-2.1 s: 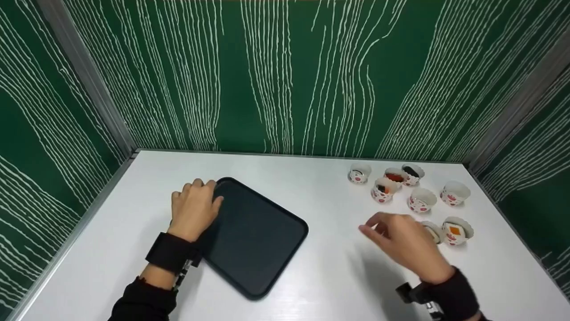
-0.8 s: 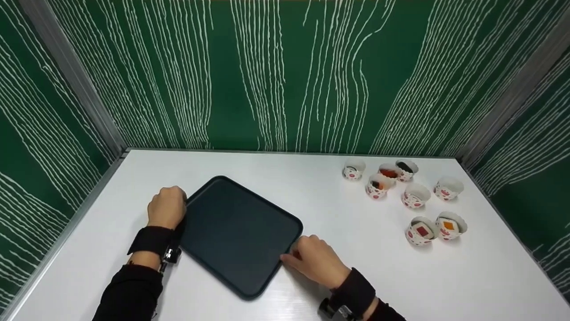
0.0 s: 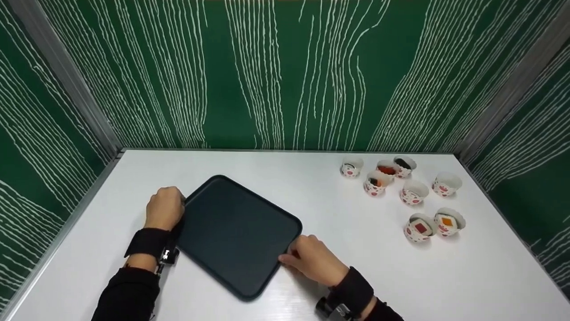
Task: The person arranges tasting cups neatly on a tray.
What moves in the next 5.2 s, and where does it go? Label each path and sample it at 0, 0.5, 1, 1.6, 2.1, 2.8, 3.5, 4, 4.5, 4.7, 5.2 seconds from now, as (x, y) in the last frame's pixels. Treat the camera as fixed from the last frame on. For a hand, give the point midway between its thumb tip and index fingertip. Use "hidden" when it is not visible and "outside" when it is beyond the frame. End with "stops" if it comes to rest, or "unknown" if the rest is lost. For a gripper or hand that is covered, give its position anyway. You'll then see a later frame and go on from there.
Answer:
black rectangular tray: (234, 235) (240, 235) (251, 237) (268, 240) (279, 241) (290, 241) (300, 246) (303, 251) (306, 259) stops
left hand: (193, 200) (198, 201) (206, 205) (218, 214) (227, 219) (239, 228) (244, 244) (247, 257) (247, 267) (248, 271) (248, 272)
right hand: (299, 261) (303, 263) (316, 264) (339, 264) (354, 260) (366, 251) (374, 247) (376, 248) (379, 253) (381, 255) (382, 257)

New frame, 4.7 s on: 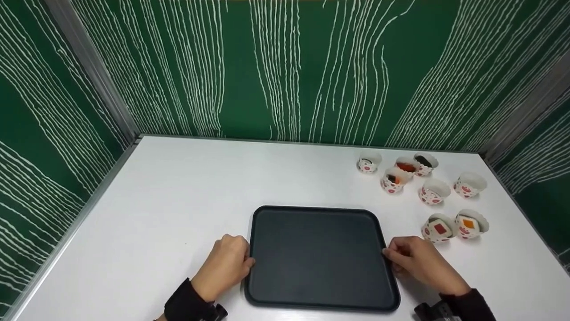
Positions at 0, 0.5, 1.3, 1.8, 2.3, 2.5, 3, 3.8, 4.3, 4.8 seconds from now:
left hand: (260, 262) (260, 263) (260, 263) (259, 263) (259, 262) (260, 262) (258, 259) (282, 236) (309, 235) (315, 242)
right hand: (397, 255) (397, 257) (398, 256) (397, 256) (398, 256) (397, 257) (398, 256) (396, 220) (384, 175) (376, 157)

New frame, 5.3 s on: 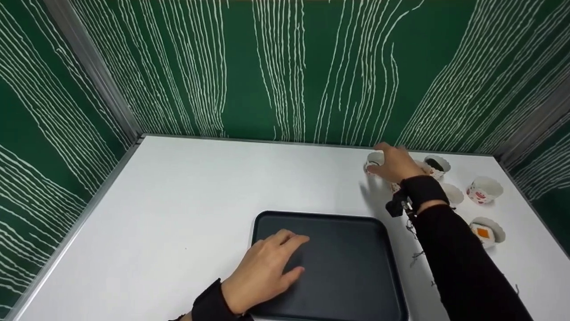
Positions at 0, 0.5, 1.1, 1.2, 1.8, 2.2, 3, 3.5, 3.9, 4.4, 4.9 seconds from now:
floral paper cup with round sushi roll: (376, 163) (374, 161) (368, 167) (368, 168) (366, 173) (365, 174) (361, 175) (357, 183) (356, 188) (366, 196) (374, 205)
left hand: (318, 252) (315, 249) (312, 247) (312, 246) (308, 241) (305, 237) (300, 225) (301, 219) (309, 217) (330, 210) (341, 206)
right hand: (382, 156) (378, 157) (371, 163) (371, 165) (369, 168) (368, 167) (362, 171) (357, 177) (358, 182) (368, 190) (378, 197)

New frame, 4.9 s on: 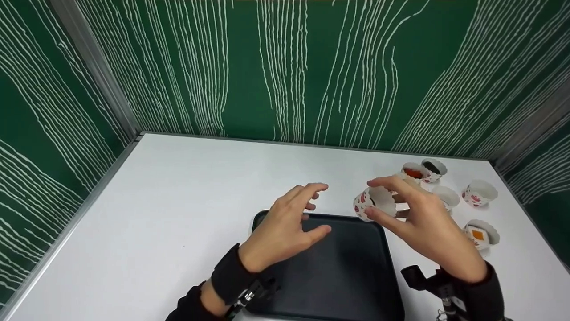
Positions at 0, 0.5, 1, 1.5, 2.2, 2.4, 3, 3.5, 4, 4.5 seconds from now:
floral paper cup with round sushi roll: (374, 204) (368, 213) (365, 217) (355, 221) (348, 223) (347, 223) (342, 219) (334, 216) (325, 218) (320, 218)
left hand: (341, 205) (346, 209) (349, 215) (350, 217) (351, 221) (351, 221) (346, 216) stops
right hand: (377, 197) (372, 206) (367, 210) (356, 215) (351, 216) (349, 217) (348, 214) (351, 214) (351, 214) (349, 222)

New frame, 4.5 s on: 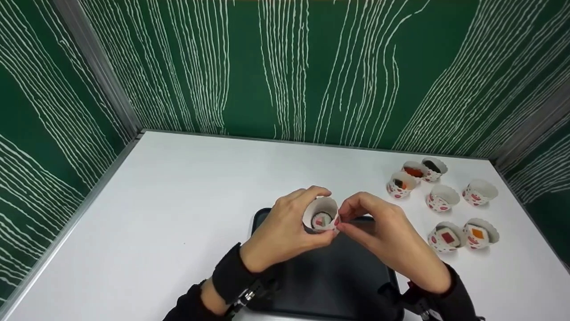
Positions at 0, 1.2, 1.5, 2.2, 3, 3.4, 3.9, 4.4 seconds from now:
floral paper cup with round sushi roll: (321, 216) (311, 222) (301, 219) (283, 219) (278, 220) stops
left hand: (344, 212) (328, 220) (318, 219) (301, 221) (296, 222) stops
right hand: (350, 220) (372, 227) (377, 225) (379, 224) stops

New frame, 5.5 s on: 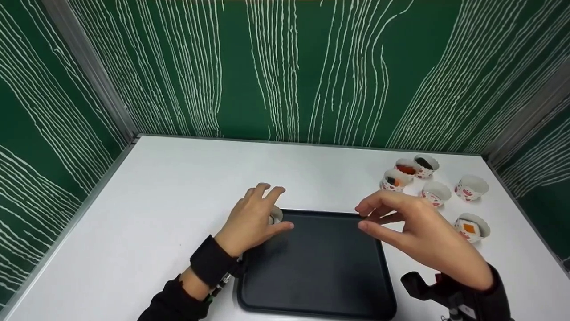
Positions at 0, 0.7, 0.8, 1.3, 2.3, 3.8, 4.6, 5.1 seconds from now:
floral paper cup with orange and black sushi: (393, 182) (393, 182) (393, 182) (393, 182) (393, 182) (383, 178) (379, 181) (375, 183)
right hand: (370, 220) (368, 220) (366, 220) (373, 199) (399, 168) (391, 173) (385, 179) (381, 185)

